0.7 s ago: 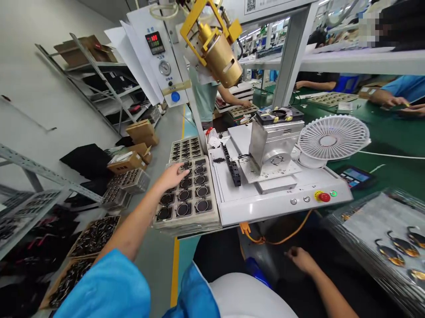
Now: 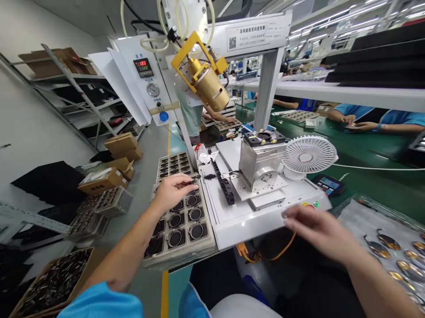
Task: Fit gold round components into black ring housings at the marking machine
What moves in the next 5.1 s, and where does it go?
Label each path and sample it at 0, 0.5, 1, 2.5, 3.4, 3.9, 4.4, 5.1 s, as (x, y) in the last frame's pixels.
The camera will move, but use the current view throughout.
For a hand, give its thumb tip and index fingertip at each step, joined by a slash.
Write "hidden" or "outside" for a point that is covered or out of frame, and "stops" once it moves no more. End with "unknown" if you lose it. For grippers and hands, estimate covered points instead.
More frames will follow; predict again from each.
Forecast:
black ring housing: (264, 136) (270, 130) (315, 158) hidden (314, 220) (293, 270) (278, 272) (281, 281)
black ring housing: (193, 181) (212, 171) (263, 136) hidden (252, 127) stops
gold round component: (389, 241) (389, 241) (389, 241) (389, 241) (389, 241) (389, 241) (385, 229) (357, 234)
left hand: (196, 186)/(193, 184) (213, 180)/(213, 182) (270, 139)/(267, 141) unknown
right hand: (282, 222)/(282, 222) (265, 138)/(260, 134) (313, 165)/(314, 156) (324, 225)/(324, 192) (310, 227)/(310, 202) (287, 282)/(289, 241) (366, 229)/(367, 227) (362, 234)/(361, 220)

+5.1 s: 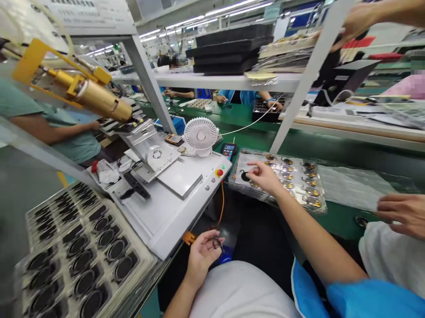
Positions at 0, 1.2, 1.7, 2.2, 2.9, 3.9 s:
black ring housing: (216, 243) (207, 254) (207, 254) (215, 248) (208, 241) (206, 244)
gold round component: (246, 176) hidden (204, 223) (213, 222) (217, 221) (206, 246)
left hand: (219, 249)/(216, 231) (207, 268)/(205, 230) (218, 268)/(198, 228) (223, 269)/(211, 231) (214, 256)/(205, 229) (209, 260)/(199, 234)
right hand: (244, 176)/(242, 167) (197, 179)/(207, 179) (200, 217)/(204, 218) (206, 225)/(211, 225) (211, 226)/(219, 226) (204, 248)/(212, 234)

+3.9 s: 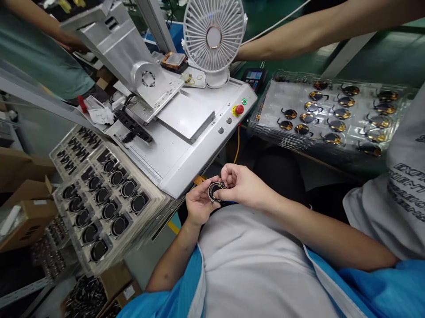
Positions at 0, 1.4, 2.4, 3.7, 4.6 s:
left hand: (220, 205)/(209, 181) (222, 195)/(210, 181) (215, 196)/(202, 183) (227, 193)/(223, 184) (225, 193)/(222, 185)
right hand: (215, 195)/(225, 182) (211, 188)/(223, 187) (203, 188)/(216, 187) (224, 184)/(228, 185) (225, 186)/(228, 186)

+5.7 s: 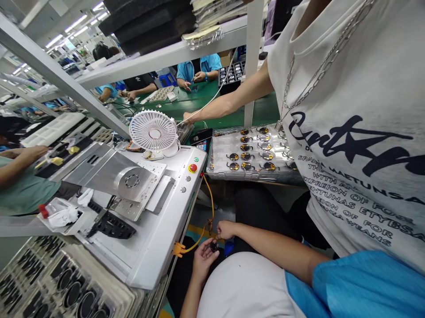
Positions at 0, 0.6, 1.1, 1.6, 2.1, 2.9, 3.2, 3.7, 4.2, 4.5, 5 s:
black ring housing: (214, 246) (214, 245) (215, 246) (214, 245) (215, 245) (213, 246) (208, 246) (202, 254) (213, 240) (214, 229) (214, 229)
gold round component: (214, 246) (214, 245) (215, 246) (214, 245) (215, 245) (213, 246) (208, 246) (202, 254) (213, 240) (214, 229) (214, 229)
left hand: (217, 252)/(213, 240) (218, 252)/(213, 239) (218, 252)/(213, 240) (218, 251)/(213, 240) (217, 251)/(213, 239) (217, 252)/(212, 239) (212, 251)/(208, 239) (208, 262)/(199, 244) (216, 258)/(210, 240) (227, 257)/(221, 247) (226, 252)/(221, 244)
right hand: (216, 240)/(220, 237) (216, 240)/(219, 238) (215, 241)/(219, 238) (214, 239)/(218, 238) (214, 240)/(218, 238) (216, 238)/(220, 238) (203, 241)/(215, 244) (196, 258)/(206, 247) (205, 242)/(216, 237) (210, 228)/(218, 228) (210, 229)/(217, 230)

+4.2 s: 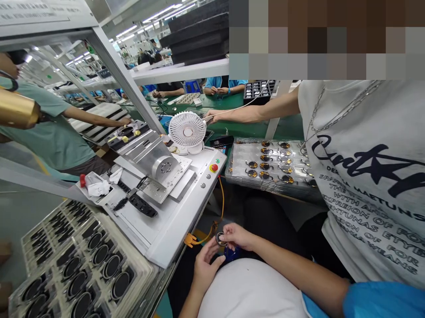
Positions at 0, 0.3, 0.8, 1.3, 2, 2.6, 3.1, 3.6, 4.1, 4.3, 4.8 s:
black ring housing: (221, 238) (221, 229) (221, 230) (222, 231) (224, 236) stops
gold round component: (221, 238) (221, 229) (221, 230) (222, 231) (224, 236) stops
left hand: (222, 256)/(217, 239) (231, 258)/(225, 248) (230, 254)/(225, 247) (229, 253)/(225, 247) (236, 256)/(230, 250) (235, 255)/(232, 248) stops
right hand: (214, 237)/(224, 237) (217, 228)/(226, 230) (217, 229)/(224, 231) (218, 232)/(225, 233) (221, 236)/(227, 236) stops

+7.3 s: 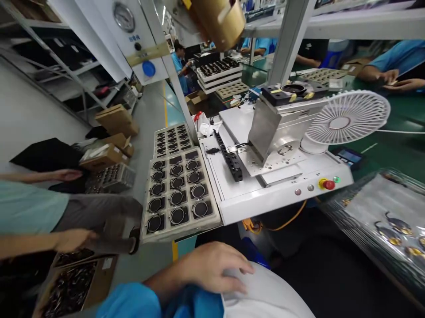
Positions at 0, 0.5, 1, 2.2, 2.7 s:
black ring housing: (294, 88) (294, 88) (294, 88) (374, 192) (326, 195)
black ring housing: (157, 177) (158, 174) (181, 176) (308, 82) (314, 82)
left hand: (248, 302)/(258, 278) (164, 168)/(163, 166) (186, 177)/(186, 178) (299, 114)/(294, 95) (296, 133)/(297, 95)

